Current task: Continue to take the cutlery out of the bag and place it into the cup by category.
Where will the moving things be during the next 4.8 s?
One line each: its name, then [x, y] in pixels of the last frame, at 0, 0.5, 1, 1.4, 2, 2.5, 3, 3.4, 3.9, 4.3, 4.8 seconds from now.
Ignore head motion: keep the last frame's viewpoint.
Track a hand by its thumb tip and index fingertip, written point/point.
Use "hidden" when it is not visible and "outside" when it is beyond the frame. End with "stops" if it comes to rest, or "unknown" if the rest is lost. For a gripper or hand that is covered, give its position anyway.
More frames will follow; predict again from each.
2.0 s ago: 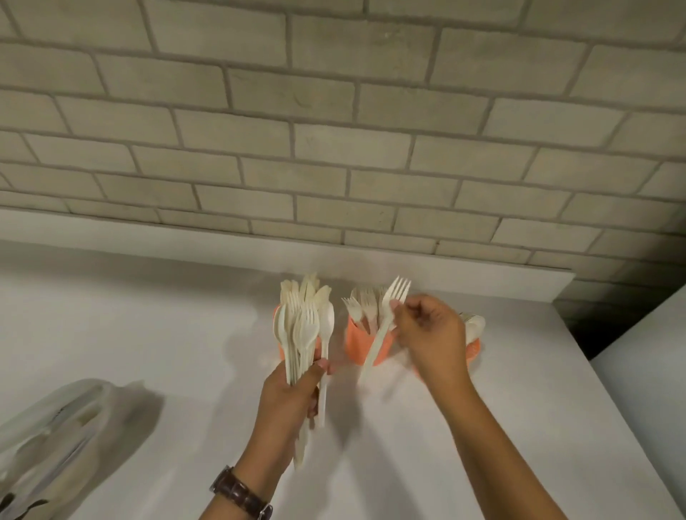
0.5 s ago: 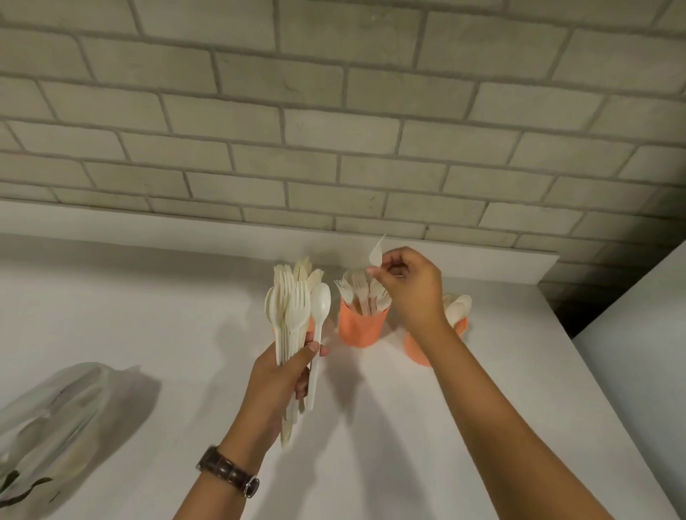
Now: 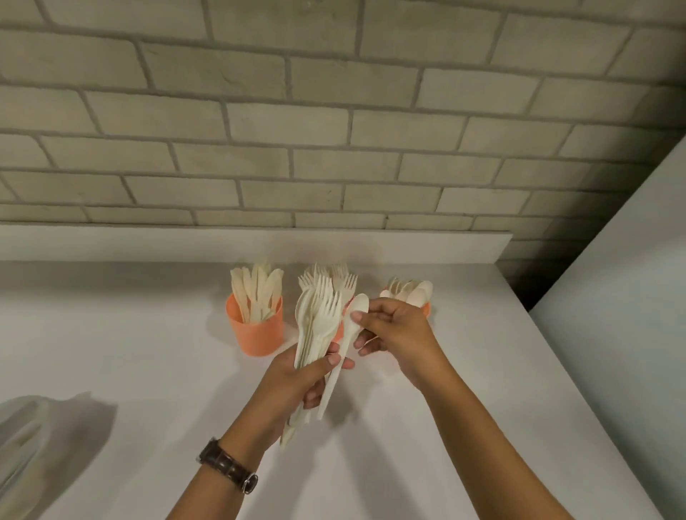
bunch of white plastic cutlery: [313, 338] [313, 339] [302, 342] [260, 357] [249, 358] [244, 349] [174, 371] [225, 365] [313, 354] [304, 345] [289, 356]
white plastic spoon: [345, 343] [414, 298] hidden hidden hidden hidden hidden hidden hidden hidden hidden
white plastic fork: hidden hidden [325, 333] [341, 290] hidden hidden hidden hidden hidden hidden hidden
white plastic knife: hidden hidden hidden hidden hidden [261, 375] [254, 264] hidden hidden hidden hidden
small bunch of white plastic forks: hidden hidden hidden hidden hidden hidden hidden hidden [324, 371] [321, 363] [304, 374]
left hand: [335, 354]/[337, 350] [330, 342]/[339, 351] [328, 358]/[317, 338] [274, 355]/[279, 372] [274, 371]/[268, 364] [256, 344]/[269, 363] [204, 368]/[196, 382] [225, 373]/[240, 377] [316, 367]/[330, 373] [313, 353]/[325, 364] [300, 352]/[318, 353]
right hand: [352, 315]/[350, 312] [424, 292]/[421, 276] [320, 332]/[336, 320] [365, 274]/[357, 259] [280, 309]/[292, 309] [258, 340]/[266, 343] [247, 266]/[257, 259] [257, 310]/[256, 305] [334, 344]/[343, 337] [333, 336]/[338, 331] [314, 340]/[322, 332]

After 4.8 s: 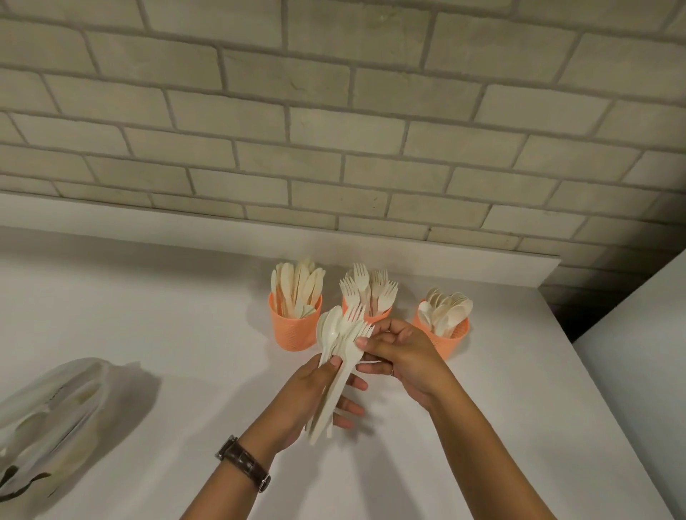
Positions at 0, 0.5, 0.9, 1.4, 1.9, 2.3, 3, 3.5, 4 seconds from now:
bunch of white plastic cutlery: [330, 354] [314, 352] [329, 369] [290, 339] [294, 342] [312, 345] [514, 323] hidden hidden
small bunch of white plastic forks: [343, 373] [351, 367] [355, 365] [389, 261] [366, 272] hidden hidden hidden hidden
left hand: [342, 352]/[357, 355] [323, 353]/[330, 374] [339, 349]/[337, 384] [297, 339]/[306, 366] [298, 341]/[311, 363] [288, 324]/[329, 366] [378, 326]/[408, 354] [287, 356]/[316, 379] [7, 437]/[32, 434]
right hand: [356, 341]/[364, 335] [359, 337]/[355, 330] [359, 330]/[361, 322] [383, 237]/[386, 232] [369, 255]/[369, 246] [359, 286]/[365, 275] [534, 299]/[532, 300] [464, 329]/[490, 291] [232, 380]/[226, 377]

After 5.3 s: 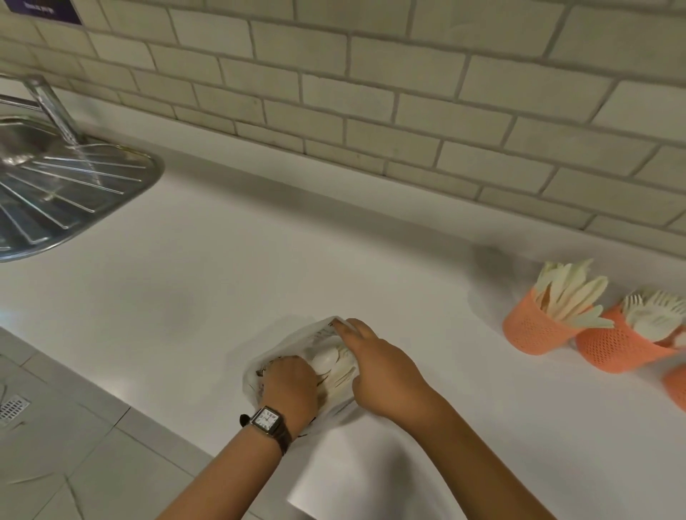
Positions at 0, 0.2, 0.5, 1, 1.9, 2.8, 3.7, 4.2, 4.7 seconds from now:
translucent plastic bag: [311, 367] [310, 373] [309, 377] [334, 383] [354, 379] stops
bunch of white plastic cutlery: [334, 370] [332, 379] [329, 378] [312, 361] [635, 435] [663, 414] outside outside [644, 406]
small bunch of white plastic knives: hidden hidden hidden hidden [651, 443] [673, 424] outside outside outside
left hand: [309, 376]/[304, 374] [314, 389]/[300, 375] [310, 388]/[310, 373] [331, 369]/[325, 349] [683, 451]/[675, 457] [685, 414]/outside outside outside [684, 412]/outside
right hand: [365, 375]/[331, 316] [363, 383]/[328, 322] [369, 375]/[335, 316] [381, 363]/[344, 315] outside outside outside outside outside

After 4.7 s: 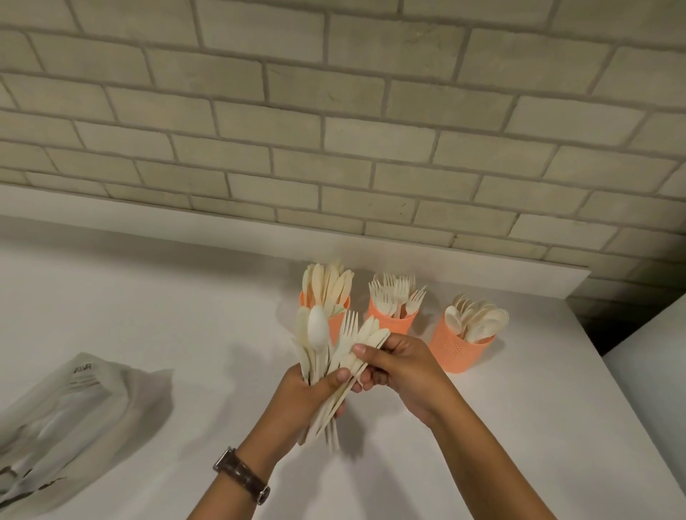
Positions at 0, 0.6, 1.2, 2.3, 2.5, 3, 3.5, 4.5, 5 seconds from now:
bunch of white plastic cutlery: [319, 370] [252, 344] [312, 354] [345, 366] [364, 375] [359, 381] [362, 375] [382, 343] [390, 354]
small bunch of white plastic knives: [349, 370] [346, 248] hidden hidden hidden hidden hidden hidden hidden
white plastic fork: [343, 343] [264, 332] [330, 344] hidden hidden hidden hidden hidden hidden
small bunch of white plastic spoons: hidden hidden hidden [358, 366] [377, 371] [399, 385] [409, 378] hidden hidden
white plastic spoon: hidden hidden hidden [342, 350] [364, 359] [355, 359] [361, 359] [392, 334] [406, 346]
white plastic spoon: hidden hidden hidden [327, 357] [348, 363] [338, 362] [344, 362] [366, 351] [379, 360]
left hand: [347, 366]/[351, 376] [279, 333]/[278, 353] [345, 355]/[329, 373] [376, 374]/[387, 372] [397, 388]/[405, 375] [391, 385]/[415, 385] [398, 376]/[418, 379] [395, 365]/[411, 354] [405, 356]/[407, 377]
right hand: [355, 349]/[350, 355] [357, 231]/[356, 237] [350, 313]/[353, 320] [389, 325]/[391, 328] [380, 347]/[388, 331] [411, 344]/[408, 337] [424, 335]/[422, 321] [423, 308]/[429, 305] [422, 333]/[419, 310]

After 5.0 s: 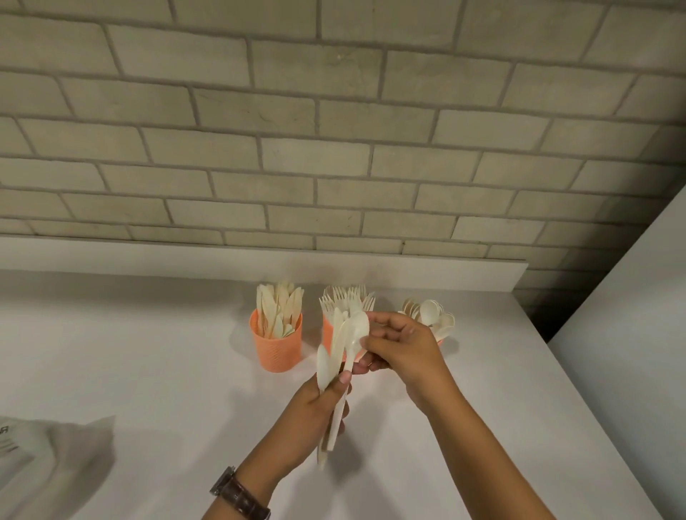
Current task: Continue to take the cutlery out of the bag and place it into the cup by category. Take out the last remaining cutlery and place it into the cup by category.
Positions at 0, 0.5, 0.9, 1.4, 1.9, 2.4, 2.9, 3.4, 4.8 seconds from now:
translucent plastic bag: [38, 467] [38, 467] [38, 467] [38, 467] [38, 467] [38, 467] [38, 467] [38, 467] outside
bunch of white plastic cutlery: [334, 370] [309, 374] [311, 363] [345, 367] [323, 363] [272, 314] [246, 299] hidden hidden
white plastic spoon: [349, 359] [426, 304] hidden hidden hidden hidden hidden hidden hidden
white plastic spoon: [324, 377] [287, 367] [302, 367] [356, 364] [433, 303] hidden hidden hidden hidden
left hand: [349, 369]/[352, 391] [328, 388]/[344, 378] [326, 375]/[340, 371] [355, 378]/[357, 367] [326, 359]/[342, 363] [275, 316]/[287, 299] [256, 309]/[250, 304] [212, 350]/[214, 332] outside/[2, 488]
right hand: [364, 344]/[359, 321] [440, 276]/[436, 274] [407, 307]/[404, 296] [362, 350]/[356, 357] [447, 286]/[442, 289] [415, 328]/[405, 317] [390, 386]/[377, 379] [290, 421]/[279, 412] [25, 491]/[36, 451]

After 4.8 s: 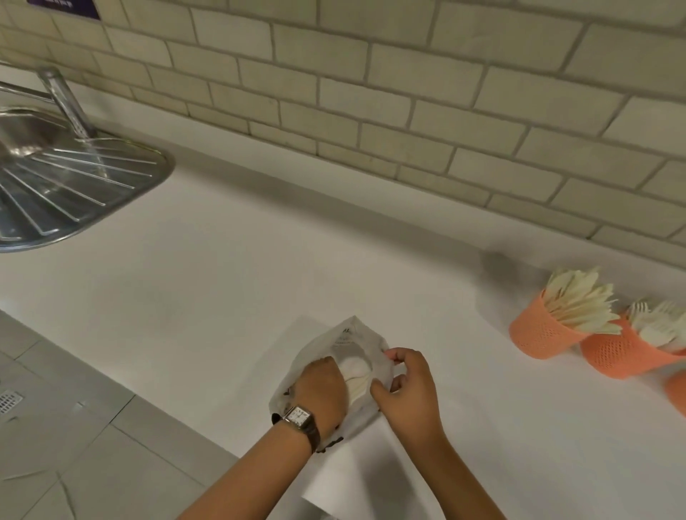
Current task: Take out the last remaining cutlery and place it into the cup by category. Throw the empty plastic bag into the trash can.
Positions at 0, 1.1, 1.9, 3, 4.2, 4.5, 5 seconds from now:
translucent plastic bag: [338, 375] [346, 374] [311, 374] stops
few white plastic knives: [354, 386] [356, 337] [667, 403] [646, 259] hidden hidden hidden
white plastic spoon: hidden hidden [624, 377] [543, 328] outside hidden hidden
left hand: [335, 376]/[328, 365] [351, 360]/[363, 363] [608, 399]/[622, 399] [545, 346]/[548, 341] outside outside [611, 442]/[636, 446]
right hand: [374, 382]/[384, 355] [389, 350]/[393, 347] [628, 401]/[643, 432] [647, 241]/[663, 271] outside outside [626, 478]/[613, 479]

